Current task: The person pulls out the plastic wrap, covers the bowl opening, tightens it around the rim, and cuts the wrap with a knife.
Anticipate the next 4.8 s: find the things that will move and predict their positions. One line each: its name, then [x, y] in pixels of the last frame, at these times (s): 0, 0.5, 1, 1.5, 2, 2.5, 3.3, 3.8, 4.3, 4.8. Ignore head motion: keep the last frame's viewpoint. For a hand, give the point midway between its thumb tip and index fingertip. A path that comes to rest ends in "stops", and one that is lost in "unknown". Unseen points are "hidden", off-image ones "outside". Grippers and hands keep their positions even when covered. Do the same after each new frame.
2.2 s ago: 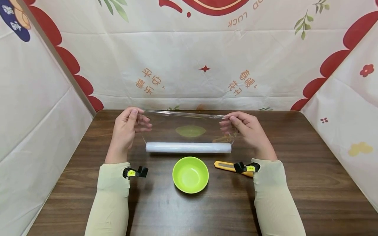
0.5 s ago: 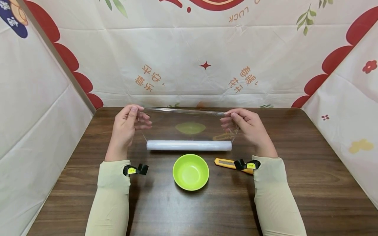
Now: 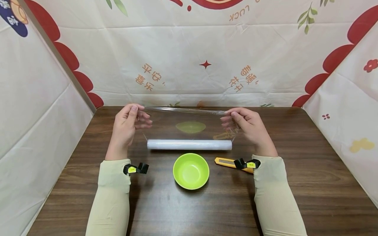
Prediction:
roll of clear plastic wrap: [190, 144] [190, 145] [188, 152] [188, 153] [189, 152] [189, 149] [185, 145] [185, 144] [185, 144] [182, 140]
green bowl: [191, 171] [191, 171] [191, 171] [191, 171] [191, 171] [191, 171] [183, 159] [183, 155] stops
left hand: [146, 109] [146, 109] [144, 127] [148, 167] [160, 188] [175, 174] [179, 164] [180, 163] [177, 155] [177, 157]
right hand: [235, 115] [236, 115] [236, 133] [236, 172] [231, 186] [216, 170] [203, 164] [203, 157] [202, 160] [202, 160]

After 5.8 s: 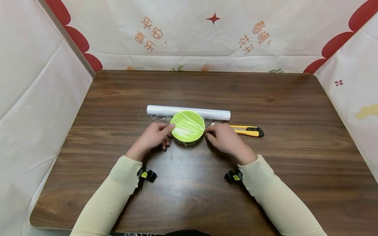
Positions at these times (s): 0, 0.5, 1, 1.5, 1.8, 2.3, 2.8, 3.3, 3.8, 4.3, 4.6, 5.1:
roll of clear plastic wrap: [188, 111] [188, 111] [188, 111] [187, 106] [190, 106] [200, 115] [208, 124] [207, 126] stops
green bowl: [188, 127] [188, 127] [188, 126] [183, 123] [181, 122] [181, 121] [185, 122] [186, 122] [183, 122] [180, 124] stops
yellow utility knife: [242, 130] [242, 130] [235, 134] [230, 137] [228, 138] [243, 122] [249, 133] [248, 130] stops
left hand: [180, 129] [176, 128] [181, 132] [174, 127] [172, 120] [174, 113] [180, 111] [177, 108] [177, 112] [173, 114] [170, 115] [167, 109]
right hand: [210, 133] [206, 107] [194, 109] [194, 107] [197, 106] [207, 115] [214, 123] [211, 119] [211, 120] [215, 120] [214, 121] [210, 122]

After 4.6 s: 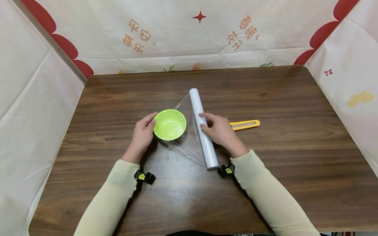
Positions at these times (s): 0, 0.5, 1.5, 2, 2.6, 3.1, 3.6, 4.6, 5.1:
green bowl: [169, 125] [169, 124] [167, 124] [163, 124] [160, 125] [158, 126] stops
yellow utility knife: [239, 125] [239, 125] [239, 125] [239, 125] [239, 125] [239, 125] [239, 125] [236, 125] [226, 111]
left hand: [163, 115] [159, 110] [163, 112] [158, 112] [155, 113] [153, 114] stops
right hand: [206, 119] [202, 120] [205, 124] [205, 126] [206, 128] [208, 126] [211, 126] [240, 131] [237, 120]

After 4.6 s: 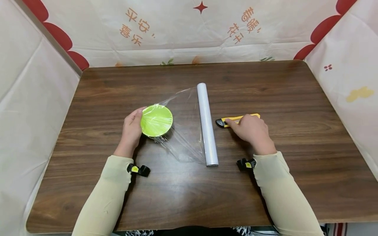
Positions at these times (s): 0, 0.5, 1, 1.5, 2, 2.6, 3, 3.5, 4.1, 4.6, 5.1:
green bowl: [157, 121] [154, 121] [154, 121] [155, 121] [155, 121] [155, 121] [155, 121] [155, 121] [154, 121] [166, 122] [166, 122]
yellow utility knife: [237, 120] [227, 107] [227, 94] [236, 85] [237, 89] [240, 88] [242, 87] [242, 88] [242, 89] [237, 84] [226, 65]
left hand: [150, 108] [149, 109] [150, 109] [150, 110] [150, 110] [150, 110] [150, 109] [150, 109] [149, 108] [146, 103] [173, 76]
right hand: [241, 127] [238, 115] [234, 104] [239, 97] [242, 99] [249, 98] [248, 93] [248, 94] [249, 89] [244, 81] [232, 64]

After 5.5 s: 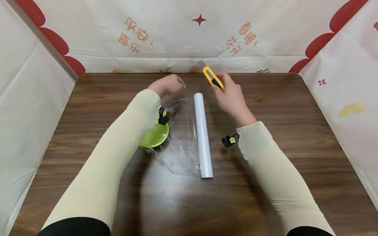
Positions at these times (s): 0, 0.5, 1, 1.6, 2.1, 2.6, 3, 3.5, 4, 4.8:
yellow utility knife: [216, 81] [208, 92] [203, 97] [203, 99] [201, 99] [204, 101] [206, 104] [207, 106] [208, 109] [209, 112]
left hand: [191, 87] [194, 97] [192, 95] [193, 95] [195, 96] [196, 95] [195, 95] stops
right hand: [220, 79] [212, 91] [209, 96] [208, 99] [208, 101] [211, 103] [212, 103] [214, 105] [215, 109] [216, 112]

